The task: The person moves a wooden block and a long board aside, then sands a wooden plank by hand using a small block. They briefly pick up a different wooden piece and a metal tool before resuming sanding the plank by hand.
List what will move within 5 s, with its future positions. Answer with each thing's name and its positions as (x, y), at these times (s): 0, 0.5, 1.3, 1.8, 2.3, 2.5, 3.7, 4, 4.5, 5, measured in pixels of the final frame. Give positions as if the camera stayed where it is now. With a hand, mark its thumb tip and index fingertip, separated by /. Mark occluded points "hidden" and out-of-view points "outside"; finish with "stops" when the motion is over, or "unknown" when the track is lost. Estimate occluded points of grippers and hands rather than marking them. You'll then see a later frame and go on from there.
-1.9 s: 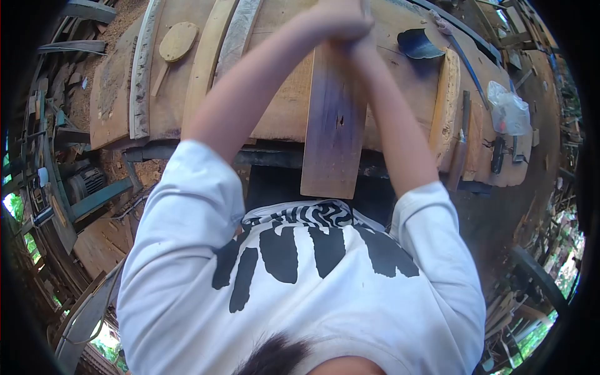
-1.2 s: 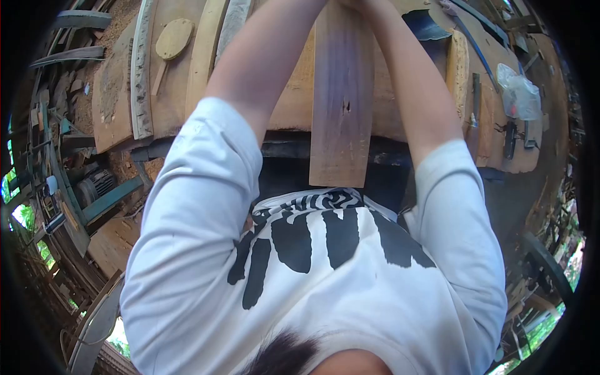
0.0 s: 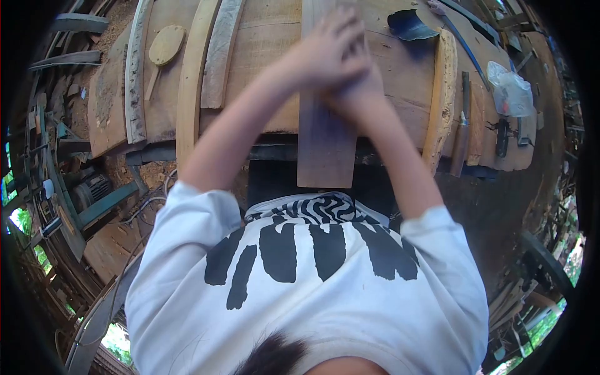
small wooden sanding block: hidden hidden hidden hidden hidden hidden (343, 30) (326, 96) outside (331, 52)
left hand: (357, 61)/(354, 22) (311, 25)/(295, 2) (333, 94)/(352, 76) (335, 21)/outside (352, 34)/outside outside (362, 60)/(352, 22) (345, 149)/(337, 97) outside (352, 95)/(341, 49)
right hand: (323, 74)/(323, 38) (317, 28)/outside (309, 138)/(308, 94) (288, 48)/(290, 12) (299, 59)/(302, 23) outside (310, 88)/(317, 41) (301, 166)/(305, 122) (301, 10)/outside (305, 125)/(311, 73)

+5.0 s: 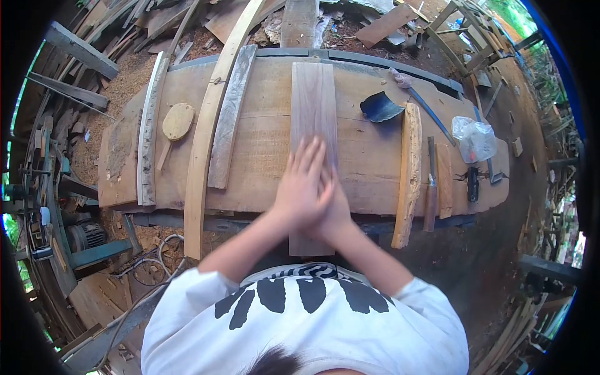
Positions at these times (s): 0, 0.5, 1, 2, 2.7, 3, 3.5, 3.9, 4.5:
small wooden sanding block: (314, 146) (327, 78) (324, 133) (321, 103) (321, 182) (318, 81) (318, 143) (319, 85) (318, 162)
left hand: (331, 181)/(322, 143) (342, 98)/(331, 73) (340, 164)/(330, 128) (331, 137)/(321, 106) (326, 221)/(326, 189) (323, 104)/(321, 86) (318, 170)/(322, 150) (324, 106)/(319, 86) (323, 197)/(317, 163)
right hand: (295, 206)/(299, 164) (305, 115)/(311, 83) (301, 189)/(305, 145) (297, 159)/(299, 118) (299, 239)/(304, 200) (297, 133)/(304, 96) (292, 197)/(301, 157) (296, 134)/(303, 96) (296, 221)/(300, 182)

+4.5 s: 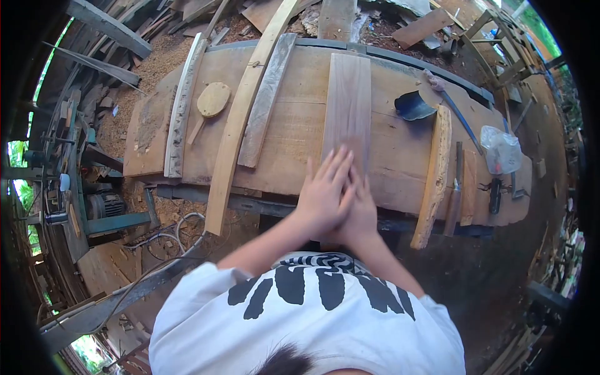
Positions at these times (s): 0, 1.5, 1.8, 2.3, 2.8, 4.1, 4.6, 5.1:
small wooden sanding block: (351, 150) hidden (356, 135) (359, 51) (351, 146) hidden (348, 177) (346, 174)
left hand: (351, 185)/(349, 151) (369, 65)/(357, 41) (368, 174)/(358, 133) (377, 83)/(362, 53) (367, 187)/(357, 147) (371, 59)/(364, 37) (364, 222)/(362, 180) (371, 70)/(362, 47)
right hand: (322, 206)/(331, 168) (337, 69)/(341, 47) (326, 180)/(335, 149) (327, 110)/(335, 84) (325, 194)/(328, 163) (332, 74)/(337, 62) (331, 226)/(338, 205) (340, 93)/(343, 81)

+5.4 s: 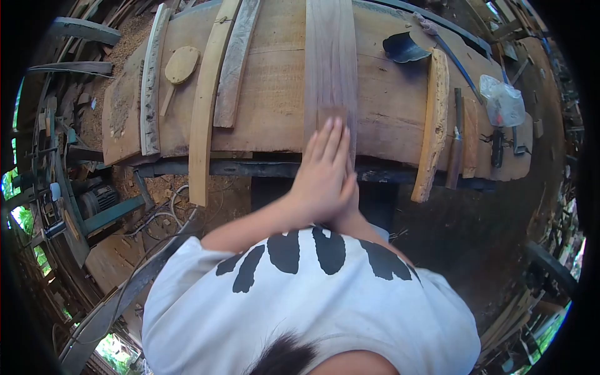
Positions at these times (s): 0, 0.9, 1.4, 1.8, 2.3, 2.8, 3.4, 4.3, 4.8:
small wooden sanding block: (333, 120) (340, 125) (338, 124) (336, 124) (336, 124) (335, 124) outside (342, 53) (343, 97)
left hand: (351, 166)/(343, 123) (352, 175)/(349, 132) outside (355, 171)/(342, 126) outside (352, 172)/(344, 129) (345, 13)/(344, 1) (347, 17)/outside (368, 151)/(353, 101)
right hand: (312, 170)/(316, 134) (317, 188)/(326, 151) (318, 2)/outside (312, 186)/(326, 140) (321, 12)/outside (313, 186)/(320, 148) (322, 36)/(325, 10) (312, 44)/(311, 19) (320, 154)/(329, 116)

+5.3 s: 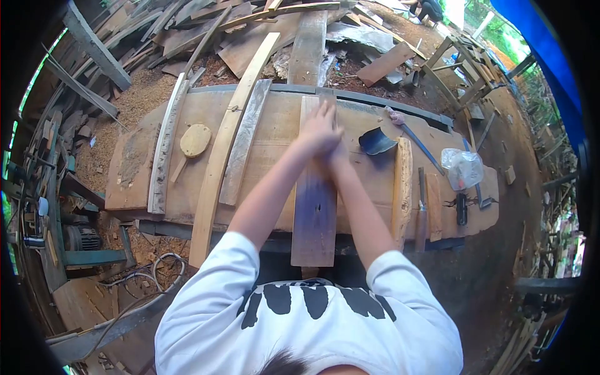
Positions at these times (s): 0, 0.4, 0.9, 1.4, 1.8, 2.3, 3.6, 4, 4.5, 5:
small wooden sanding block: (326, 98) (324, 198) (330, 88) (322, 168) (324, 180) (327, 194) (408, 231) (407, 255) (337, 224) (328, 214)
dark curled sandpaper sheet: (377, 142) (377, 142) (377, 142) (377, 142) (377, 142) (377, 142) (397, 162) (341, 197) (322, 218) (327, 216)
left hand: (341, 130)/(330, 107) (341, 237)/(332, 203) (338, 104)/(329, 89) (334, 207)/(329, 171) (335, 102)/(319, 82) (339, 232)/(330, 195) (401, 181)/(387, 161) (352, 219)/(345, 213) (317, 223)/(314, 211) (308, 220)/(305, 216)
right hand: (310, 143)/(313, 119) (308, 241)/(318, 211) (311, 117)/(315, 98) (304, 204)/(314, 173) (303, 110)/(308, 89) (306, 233)/(314, 201) (407, 248)/(418, 238) (409, 280)/(417, 267) (348, 238)/(357, 224) (312, 249)/(321, 219)

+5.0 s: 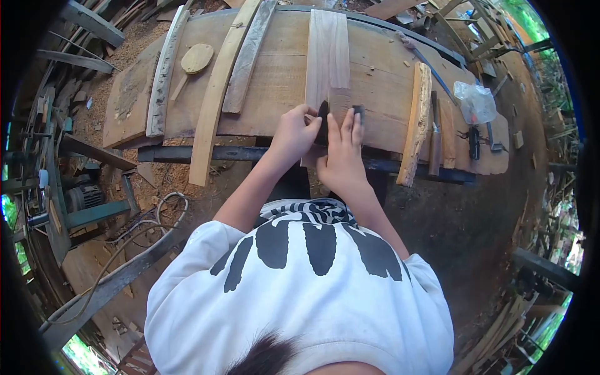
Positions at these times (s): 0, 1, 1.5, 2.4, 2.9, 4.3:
small wooden sanding block: (341, 112) (341, 137) (345, 131) (343, 117) hidden (340, 89)
dark curled sandpaper sheet: (339, 116) (351, 126) (349, 126) (346, 111) hidden hidden
left hand: (319, 120)/(316, 117) (329, 112)/(319, 102) (356, 114)/(360, 117) (359, 115)/(357, 85) (353, 123)/(354, 105) (326, 79)/(318, 63)
right hand: (324, 152)/(334, 116) (327, 179)/(342, 143) (324, 146)/(335, 124) (330, 148)/(338, 122) (329, 141)/(324, 108) (328, 116)/(336, 91)

